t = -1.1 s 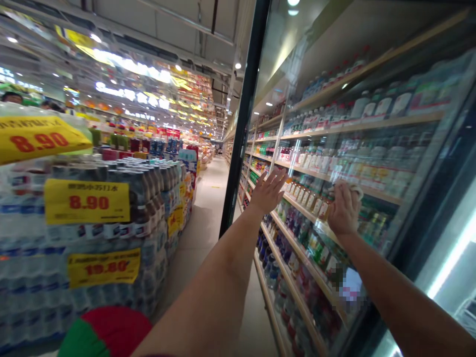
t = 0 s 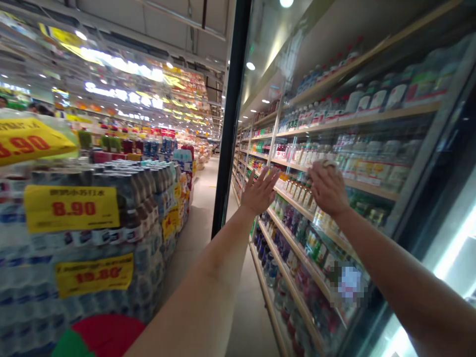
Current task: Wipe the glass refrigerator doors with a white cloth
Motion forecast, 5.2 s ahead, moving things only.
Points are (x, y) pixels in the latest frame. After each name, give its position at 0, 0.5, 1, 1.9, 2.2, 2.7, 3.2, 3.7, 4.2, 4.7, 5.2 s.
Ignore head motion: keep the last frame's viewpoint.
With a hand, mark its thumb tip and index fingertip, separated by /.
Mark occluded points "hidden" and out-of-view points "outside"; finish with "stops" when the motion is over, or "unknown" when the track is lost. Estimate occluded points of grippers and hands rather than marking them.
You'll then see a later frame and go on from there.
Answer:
white cloth: (324, 166) (327, 170) (305, 161) (343, 143) (357, 136) (321, 151) (333, 150) (334, 149) (335, 149) (328, 166) (339, 169)
left hand: (276, 191)/(280, 174) (276, 191)/(279, 174) (275, 191)/(279, 175) (270, 188)/(270, 171) stops
right hand: (316, 182)/(312, 168) (320, 186)/(310, 174) (301, 180)/(290, 170) unknown

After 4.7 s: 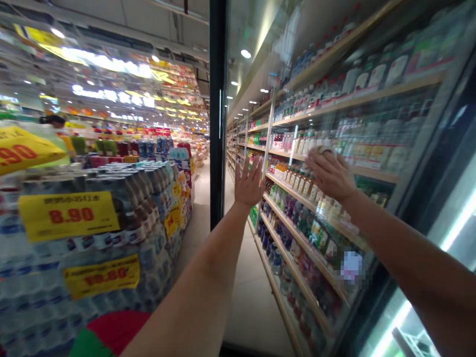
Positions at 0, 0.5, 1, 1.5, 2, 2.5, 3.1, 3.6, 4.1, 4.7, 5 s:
white cloth: (322, 153) (334, 155) (305, 172) (310, 166) (303, 142) (309, 150) (292, 172) (320, 165) (306, 178) (310, 176) (325, 168)
right hand: (315, 173)/(305, 160) (317, 177)/(308, 165) (306, 184)/(297, 175) (304, 184)/(295, 174) (299, 160)/(292, 147) (297, 170)/(290, 156) (291, 187)/(279, 178) (302, 182)/(299, 166) (302, 193)/(292, 183) (307, 190)/(299, 177) (313, 183)/(309, 168)

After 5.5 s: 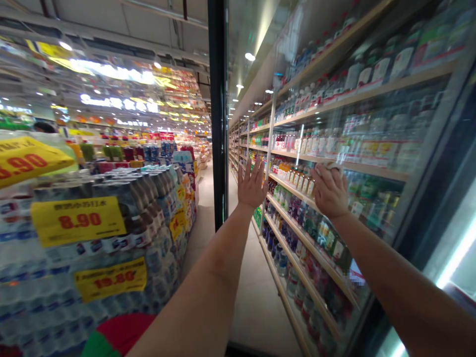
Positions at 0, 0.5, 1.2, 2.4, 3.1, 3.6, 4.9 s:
white cloth: (328, 168) (296, 184) (299, 172) (370, 165) (271, 205) (284, 212) (324, 192)
right hand: (316, 184)/(311, 170) (302, 193)/(289, 183) (297, 187)/(287, 175) (346, 184)/(346, 167) (275, 216)/(262, 211) (287, 225)/(277, 222) (320, 208)/(311, 197)

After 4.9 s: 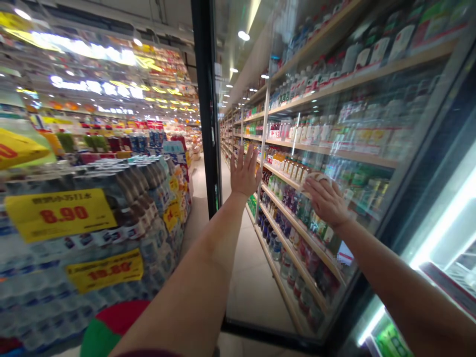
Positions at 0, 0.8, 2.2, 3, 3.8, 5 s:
white cloth: (317, 179) (268, 188) (297, 169) (333, 154) (349, 149) (298, 152)
right hand: (312, 196)/(304, 185) (270, 201)/(259, 194) (294, 187)/(283, 176) (310, 170)/(314, 155) (334, 163)/(328, 158) (290, 168)/(283, 163)

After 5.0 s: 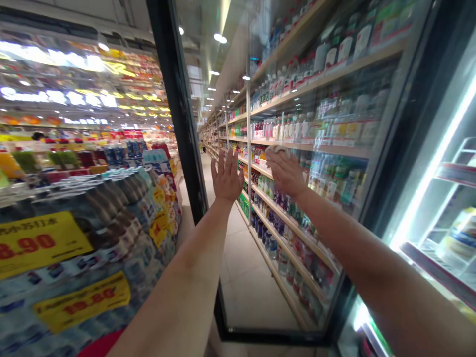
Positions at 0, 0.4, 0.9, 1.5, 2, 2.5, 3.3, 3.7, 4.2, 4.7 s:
white cloth: (277, 152) (367, 139) (300, 171) (273, 184) (306, 147) (287, 182) (282, 200) (295, 202) (297, 200) (328, 140)
left hand: (242, 171)/(237, 153) (241, 171)/(237, 153) (241, 172)/(237, 153) (241, 173)/(237, 153) (241, 174)/(236, 156) (240, 209)/(235, 194) stops
right hand: (271, 169)/(264, 164) (349, 148)/(345, 139) (295, 187)/(288, 180) (274, 200)/(264, 195) (298, 163)/(290, 154) (281, 197)/(273, 188) (278, 213)/(269, 205) (295, 216)/(285, 209) (294, 212)/(285, 203) (314, 155)/(310, 139)

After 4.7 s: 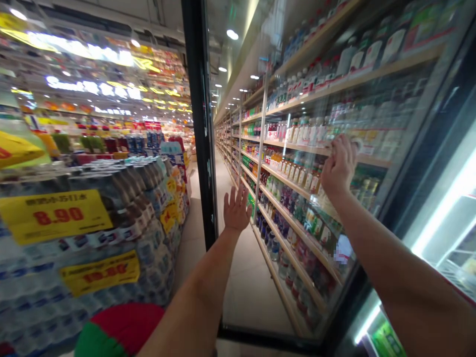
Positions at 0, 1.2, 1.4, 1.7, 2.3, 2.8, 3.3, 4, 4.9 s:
white cloth: (347, 144) (318, 158) (316, 161) (302, 165) (311, 136) (309, 138) (304, 142) (319, 148) (322, 158)
left hand: (249, 204)/(248, 189) (258, 169)/(258, 152) (259, 157)/(260, 138) stops
right hand: (330, 158)/(328, 142) (309, 173)/(301, 160) (306, 181)/(299, 168) (299, 181)/(289, 172) (300, 157)/(292, 153) (295, 159)/(289, 156) (294, 162)/(285, 154) (314, 163)/(306, 155) (315, 175)/(307, 165)

